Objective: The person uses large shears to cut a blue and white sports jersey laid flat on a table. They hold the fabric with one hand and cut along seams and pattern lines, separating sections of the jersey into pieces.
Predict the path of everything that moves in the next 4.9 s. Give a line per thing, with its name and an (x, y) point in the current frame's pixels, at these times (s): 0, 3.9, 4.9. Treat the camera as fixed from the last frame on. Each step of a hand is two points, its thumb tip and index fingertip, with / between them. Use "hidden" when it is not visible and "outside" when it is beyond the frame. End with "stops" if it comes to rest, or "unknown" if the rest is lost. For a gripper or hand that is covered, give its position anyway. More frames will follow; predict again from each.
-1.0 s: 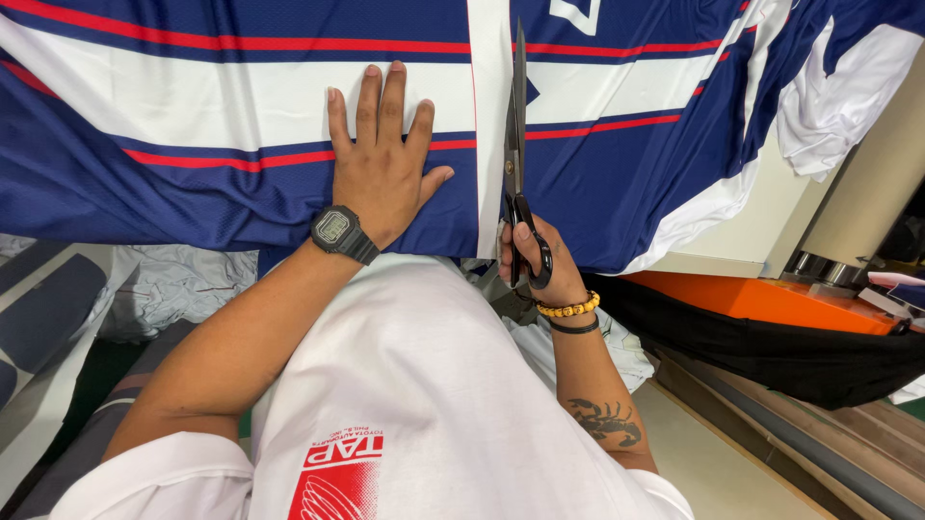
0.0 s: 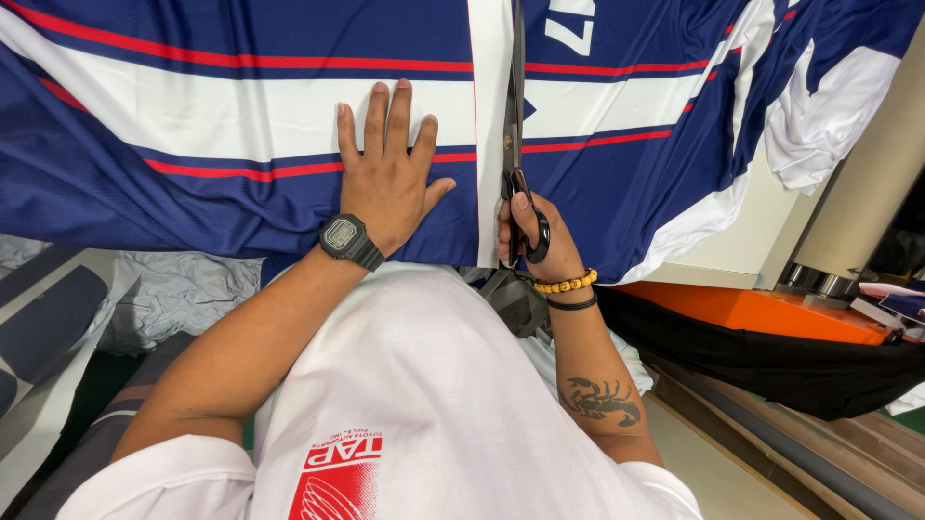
large black-handled shears: (515, 149) outside outside
left hand: (452, 187)/(429, 120) outside outside
right hand: (519, 192)/(503, 217) outside/(512, 49) (542, 26)/(523, 71)

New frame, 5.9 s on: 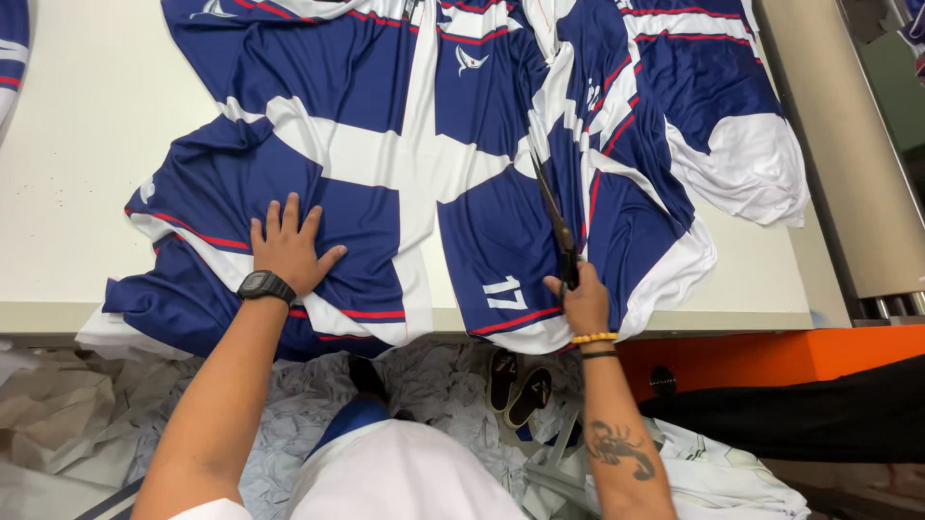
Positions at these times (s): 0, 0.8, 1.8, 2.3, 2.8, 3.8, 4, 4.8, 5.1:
large black-handled shears: (558, 227) (550, 207) (565, 216) (569, 225) (555, 213) outside outside outside outside
blue and white jersey fabric with red stripes: (434, 170) (437, 110) (413, 9) outside (403, 21) (445, 38) (452, 46) (449, 54) (445, 56)
left hand: (346, 251)/(321, 208) (314, 105)/(287, 63) outside outside outside (336, 134)/(312, 97) (338, 144)/(313, 108) stops
right hand: (547, 282)/(573, 268) (534, 249)/(564, 239) (537, 239)/(568, 236) (537, 243)/(563, 241) (526, 234)/(558, 236) outside outside outside outside

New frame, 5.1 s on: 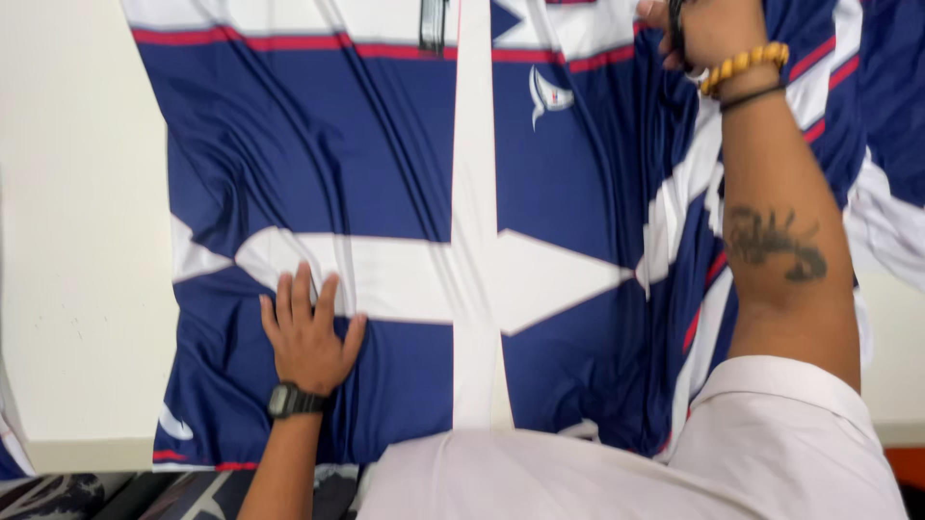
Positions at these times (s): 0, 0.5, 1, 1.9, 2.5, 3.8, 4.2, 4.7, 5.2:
large black-handled shears: (675, 17) (616, 389) (630, 497) outside outside outside (516, 516) (509, 496) (512, 499)
blue and white jersey fabric with red stripes: (480, 253) (510, 288) (505, 375) (497, 420) (496, 403) stops
left hand: (362, 324)/(334, 287) (413, 383)/(385, 333) (385, 449)/(362, 387) (473, 499)/(464, 425) (477, 501)/(467, 423) (475, 496)/(463, 417) stops
right hand: (639, 27)/(662, 51) (583, 455)/(610, 434) outside outside outside outside outside outside outside

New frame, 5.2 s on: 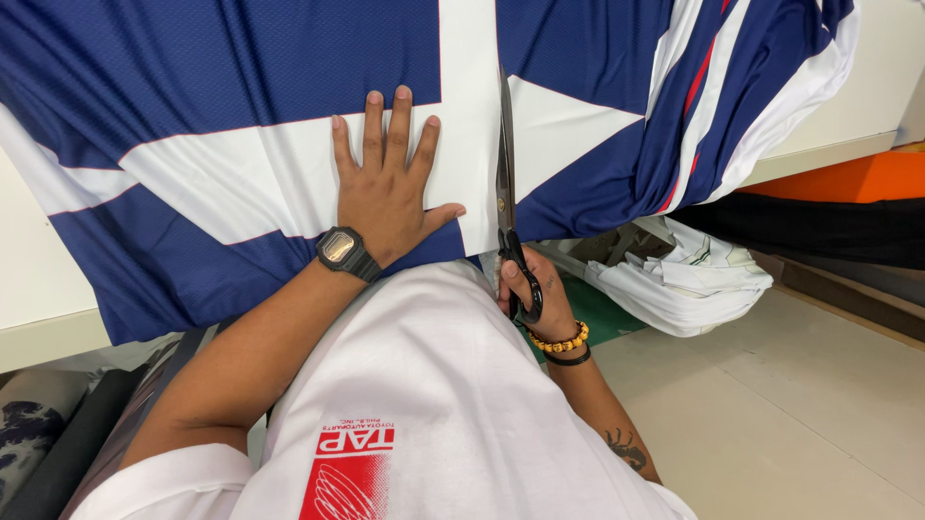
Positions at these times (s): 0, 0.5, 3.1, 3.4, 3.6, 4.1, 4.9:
large black-handled shears: (506, 205) (502, 192) hidden (475, 101) (466, 117) (519, 193) (515, 202)
blue and white jersey fabric with red stripes: (470, 113) (470, 113) (470, 113) (470, 113) (470, 113) (470, 113) (486, 56)
left hand: (461, 216)/(433, 118) (453, 206)/(421, 110) (367, 75)/(326, 4) (381, 89)/(345, 25) (393, 113)/(361, 48) (430, 121)/(406, 58) (619, 156)/(634, 87)
right hand: (509, 263)/(503, 278) (495, 245)/(499, 262) unknown

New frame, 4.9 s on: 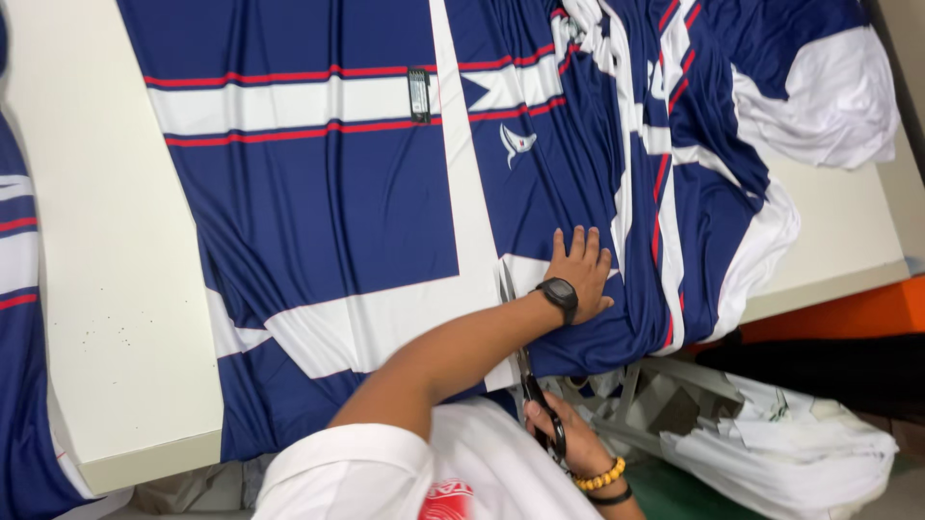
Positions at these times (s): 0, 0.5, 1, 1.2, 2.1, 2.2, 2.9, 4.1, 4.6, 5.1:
large black-handled shears: (522, 355) (522, 358) (519, 348) (513, 337) (511, 323) (512, 324) (507, 319) (494, 293) (492, 269) (490, 266)
blue and white jersey fabric with red stripes: (484, 246) (483, 249) (481, 278) stops
left hand: (609, 304)/(604, 249) (609, 303)/(609, 256) (471, 315)/(461, 280) (439, 308)/(422, 273) (439, 309)/(421, 276) (439, 309)/(421, 275) (437, 309)/(420, 275) (428, 237)/(395, 202) unknown
right hand: (528, 402)/(529, 421) (531, 405)/(526, 417) (531, 395)/(524, 408) (526, 379)/(519, 396) (524, 363)/(522, 385) (522, 363)/(523, 385) (517, 358)/(521, 382) (497, 332)/(505, 359) (498, 301)/(500, 331) (489, 299)/(500, 329)

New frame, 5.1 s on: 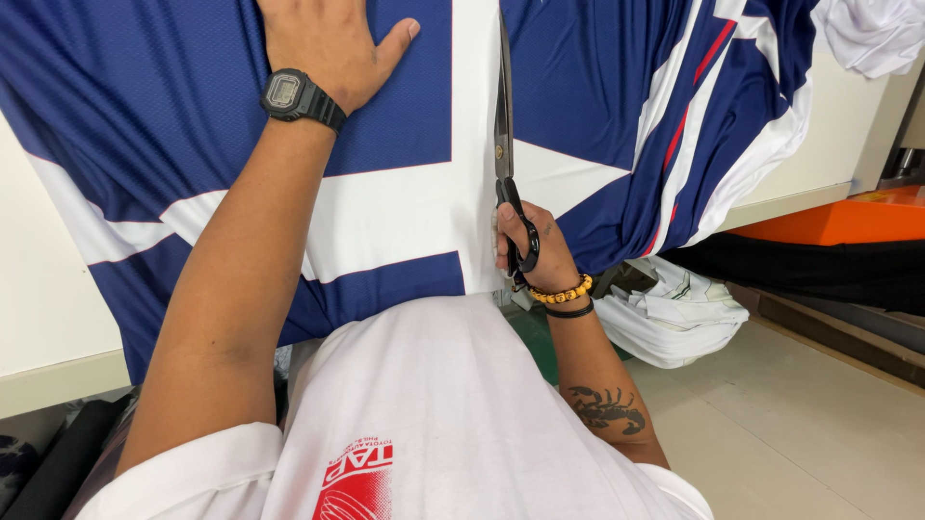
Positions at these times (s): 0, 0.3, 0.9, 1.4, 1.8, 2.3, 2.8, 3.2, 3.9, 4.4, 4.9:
large black-handled shears: (504, 152) (503, 125) (499, 102) (494, 94) (493, 63) (493, 29) (489, 18) (489, 12) outside outside outside
right hand: (501, 202)/(498, 234) (511, 172)/(497, 207) (512, 146)/(497, 185) (502, 137)/(495, 175) (504, 102)/(492, 147) (510, 67)/(492, 120) (505, 54)/(488, 110) (500, 48)/(489, 105) (508, 3)/(488, 69) outside/(490, 51) outside/(487, 32)

